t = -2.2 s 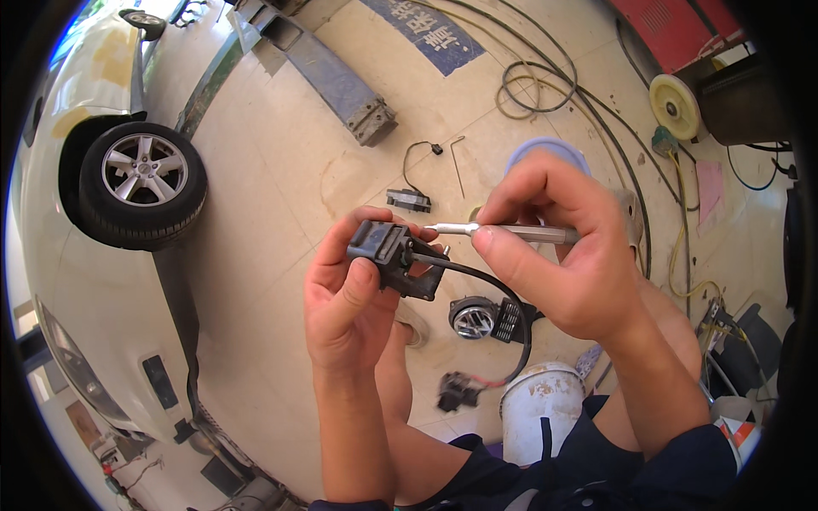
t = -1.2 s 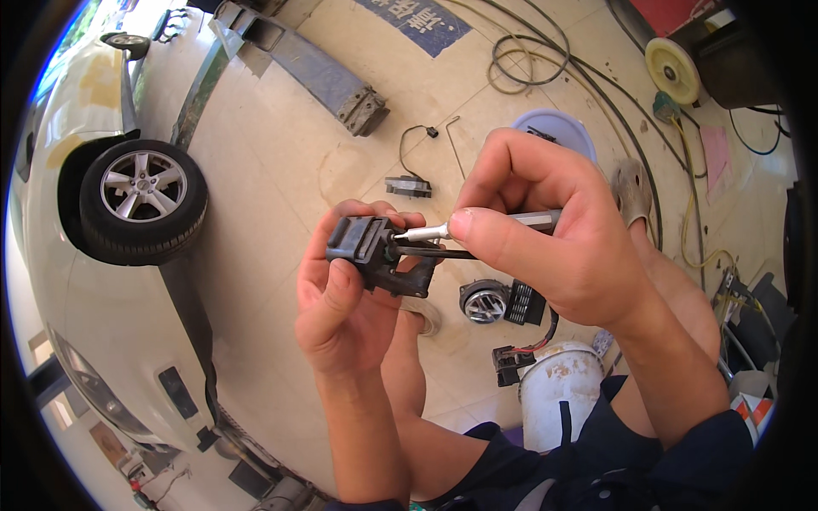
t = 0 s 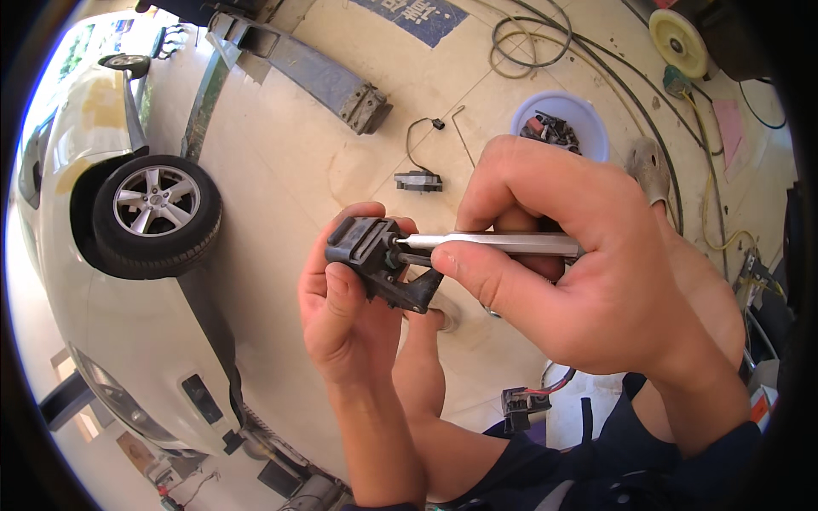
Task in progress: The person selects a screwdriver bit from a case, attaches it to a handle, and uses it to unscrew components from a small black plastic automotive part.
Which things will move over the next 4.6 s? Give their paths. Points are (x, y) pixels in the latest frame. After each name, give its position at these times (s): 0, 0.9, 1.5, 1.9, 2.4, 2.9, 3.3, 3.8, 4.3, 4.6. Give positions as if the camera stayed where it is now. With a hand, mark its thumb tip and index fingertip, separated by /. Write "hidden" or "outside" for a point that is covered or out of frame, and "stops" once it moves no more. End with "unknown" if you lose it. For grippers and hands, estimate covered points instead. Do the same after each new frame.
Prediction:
black plastic automotive part with cable: (376, 258) (379, 260) (381, 245) (445, 276) (421, 258) stops
silver screwdriver handle: (496, 243) (509, 247) (479, 230) (466, 168) (520, 149) (557, 137) (564, 142) (598, 206) (569, 213) (555, 232)
black screwdriver bit case: (546, 291) (546, 291) (546, 291) (546, 291) (546, 291) (559, 283) (585, 273) hidden (343, 472) (355, 397)
small steel screwdriver bit: (403, 240) (417, 241) (465, 236) (456, 172) (514, 147) (552, 132) (557, 135) (566, 152) (536, 160) hidden
left hand: (321, 274)/(367, 205) (323, 266)/(376, 202) (372, 255)/(378, 221) (438, 271)/(439, 272) (503, 236)/(494, 233) (552, 293)/(532, 270) (573, 276)/(547, 258) (519, 307)/(506, 254) (468, 269)/(462, 237) (410, 257)/(468, 217)
right hand: (461, 257)/(497, 247) (465, 266)/(480, 230) (487, 208)/(499, 234) (524, 171)/(526, 197) (546, 143)/(545, 165) (580, 160)/(573, 173) (580, 155)/(570, 160) (588, 167)/(572, 167) (555, 172)/(540, 170) (532, 180)/(520, 188)

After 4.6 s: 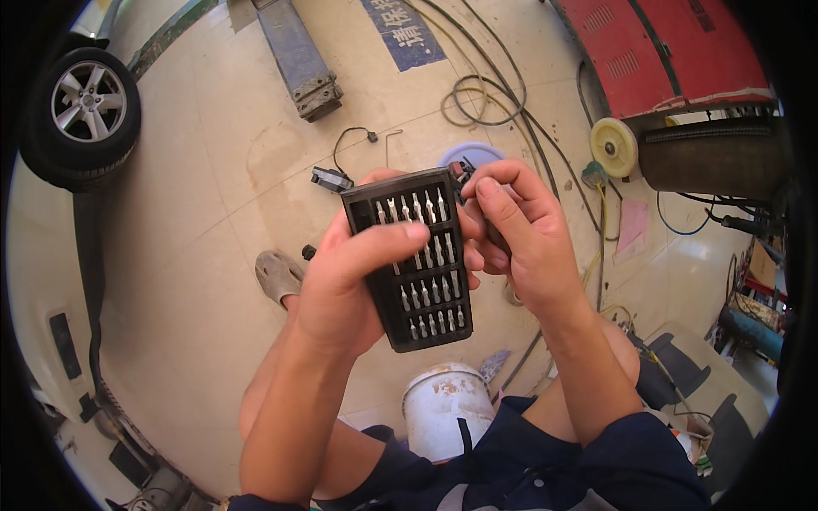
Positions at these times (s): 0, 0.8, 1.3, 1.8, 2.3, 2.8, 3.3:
silver screwdriver handle: (492, 227) (520, 231) (542, 234) (489, 251) (506, 227) (481, 235) (478, 235)
black screwdriver bit case: (413, 261) (399, 239) (418, 231) (420, 242) (426, 236) (419, 239) (415, 240)
small steel screwdriver bit: hidden hidden (476, 222) (447, 233) (421, 242) (414, 234) (413, 236)
left hand: (408, 199)/(440, 193) (364, 167)/(430, 183) (373, 165)/(442, 189) (399, 157)/(441, 198) (373, 149)/(452, 182) (357, 142)/(458, 181) (351, 148)/(446, 180)
right hand: (488, 186)/(473, 191) (512, 167)/(497, 176) (486, 225)/(483, 217) (422, 245)/(443, 248) (438, 226)/(470, 192) (420, 243)/(434, 193) (418, 245)/(434, 194)

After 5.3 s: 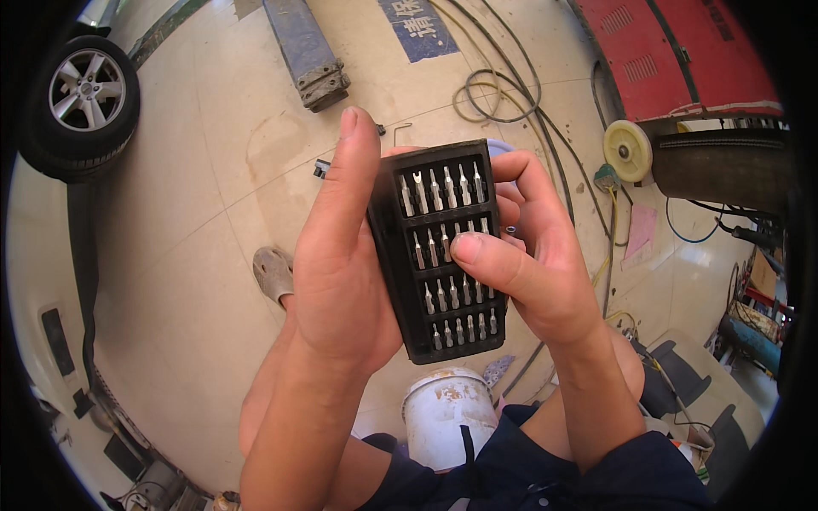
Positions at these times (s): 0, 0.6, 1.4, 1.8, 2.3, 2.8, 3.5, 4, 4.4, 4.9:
silver screwdriver handle: (511, 233) (511, 233) (509, 232) hidden hidden hidden hidden hidden (499, 308) (514, 278)
black screwdriver bit case: (441, 252) (441, 252) (439, 252) (435, 250) (436, 250) (436, 249) (437, 249) (443, 245) (454, 239) (466, 245)
small steel screwdriver bit: (432, 249) (432, 250) (430, 250) (427, 249) (428, 248) (428, 249) (428, 250) (436, 248) (446, 240) hidden
small steel screwdriver bit: (446, 244) (446, 245) (444, 244) (441, 244) (442, 244) (442, 245) (442, 247) (448, 242) (458, 231) (462, 245)
right hand: (454, 239)/(468, 177) (455, 239)/(466, 178) (463, 240)/(462, 175) (466, 229)/(464, 173) (473, 228)/(463, 173) unknown

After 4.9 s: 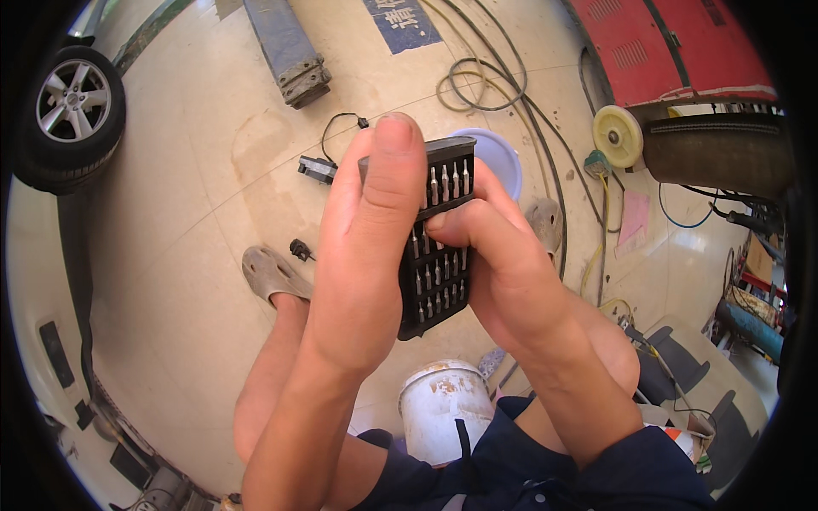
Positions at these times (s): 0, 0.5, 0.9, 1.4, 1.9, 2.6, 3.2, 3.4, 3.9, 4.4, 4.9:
black plastic automotive part with cable: (300, 249) (300, 249) (300, 249) (300, 249) (300, 249) (295, 237) (559, 139) (555, 123) (437, 47) (463, 64) (480, 91)
silver screwdriver handle: (492, 273) (506, 243) (494, 241) (545, 201) (554, 238) (535, 246) (510, 255) (494, 247) (473, 223) (450, 217) (469, 221)
black screwdriver bit case: (435, 240) (382, 230) (403, 226) (352, 265) (409, 271) stops
small steel screwdriver bit: (426, 240) (381, 222) (397, 226) (486, 190) (508, 230) (455, 255) (452, 237) (455, 218) hidden hidden hidden
left hand: (384, 115)/(467, 156) (280, 117)/(402, 149) (346, 118)/(394, 161) (343, 230)/(355, 237) (373, 263)/(357, 257) (305, 239)/(290, 239) (408, 220)/(423, 211) (444, 216)/(450, 200) (417, 188)/(416, 184) (421, 195)/(419, 196) (425, 200)/(424, 189)
right hand: (438, 208)/(425, 182) (424, 254)/(443, 209) (413, 248)/(425, 229) (491, 208)/(497, 215) (516, 244)/(522, 241) (476, 264)/(481, 260) (472, 264)/(471, 252) (468, 244)/(471, 230) (456, 226)/(441, 195) (441, 230)/(436, 209) (442, 212)/(454, 195)

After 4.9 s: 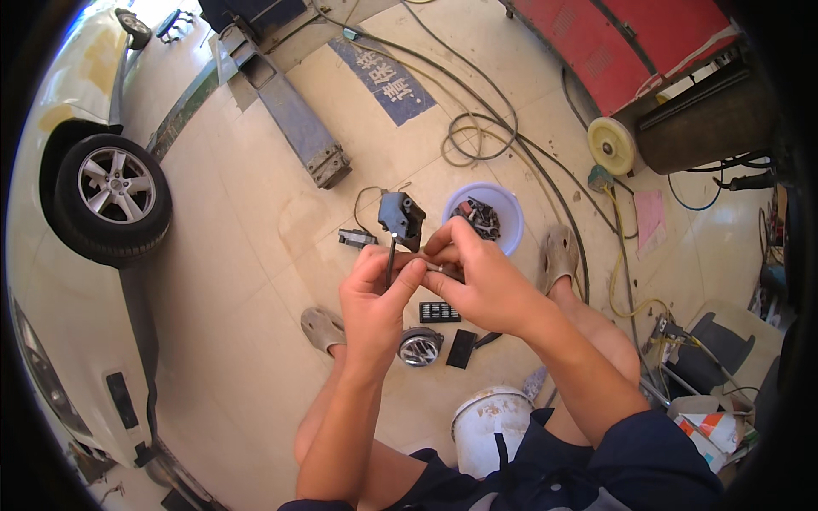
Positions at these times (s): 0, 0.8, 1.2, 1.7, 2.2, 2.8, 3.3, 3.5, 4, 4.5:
black plastic automotive part with cable: (401, 218) (339, 209) (402, 227) (403, 243) (378, 243) (364, 235) (387, 234) stops
silver screwdriver handle: (449, 271) (453, 183) (471, 201) (465, 220) (440, 232) (443, 201) (421, 221) (420, 219) (418, 223) (429, 220)
small steel screwdriver bit: hidden (436, 153) (450, 173) (451, 196) (426, 200) (387, 235) (369, 246) (367, 247) (365, 249) (376, 248)
left hand: (415, 263)/(416, 255) (351, 252)/(373, 256) (395, 262)/(390, 261) (355, 254)/(325, 224) (379, 252)/(376, 225) (330, 241)/(366, 221) (335, 240)/(387, 217) (333, 242)/(385, 216) (327, 238)/(381, 212) (341, 239)/(386, 217)
right hand: (428, 269)/(437, 255) (432, 181)/(426, 195) (427, 221)/(424, 195) (429, 260)/(423, 226) (413, 250)/(410, 222) (441, 199)/(439, 191) (420, 212)/(419, 210) (419, 212)/(419, 209) (415, 218)/(417, 213) (414, 225)/(435, 207)

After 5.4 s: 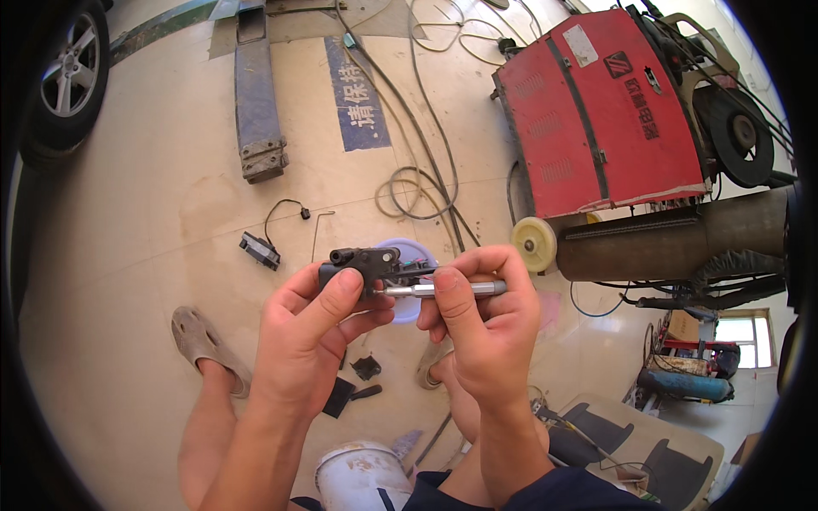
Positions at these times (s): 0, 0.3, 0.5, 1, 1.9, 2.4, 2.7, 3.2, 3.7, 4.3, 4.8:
black plastic automotive part with cable: (364, 268) (363, 271) (362, 274) (336, 282) (331, 269) (329, 278) (333, 279) (332, 278) (335, 279) (336, 291) (325, 286)
silver screwdriver handle: (446, 290) (440, 291) (433, 291) (411, 313) (361, 355) (358, 347) (359, 344) (361, 345) (358, 347) (350, 350) (344, 341)
small steel screwdriver bit: (380, 291) (375, 296) (370, 294) (351, 307) (330, 306) (322, 298) (324, 298) (325, 298) (322, 303) (324, 314) (318, 311)
left hand: (347, 268)/(366, 262) (341, 269)/(366, 272) (338, 270)/(366, 280) (316, 274)/(337, 274) (323, 229)/(310, 282) (322, 240)/(306, 290) (324, 242)/(314, 285) (318, 237)/(303, 293) (324, 241)/(320, 281) (332, 250)/(319, 301) (315, 248)/(310, 284)
right hand: (442, 275)/(451, 269) (440, 275)/(453, 272) (434, 277)/(444, 269) (397, 309)/(400, 327) (384, 343)/(356, 387) (383, 332)/(352, 381) (383, 329)/(361, 379) (383, 331)/(371, 383) (377, 336)/(375, 379) (375, 340)/(365, 383) (361, 336)/(354, 375)

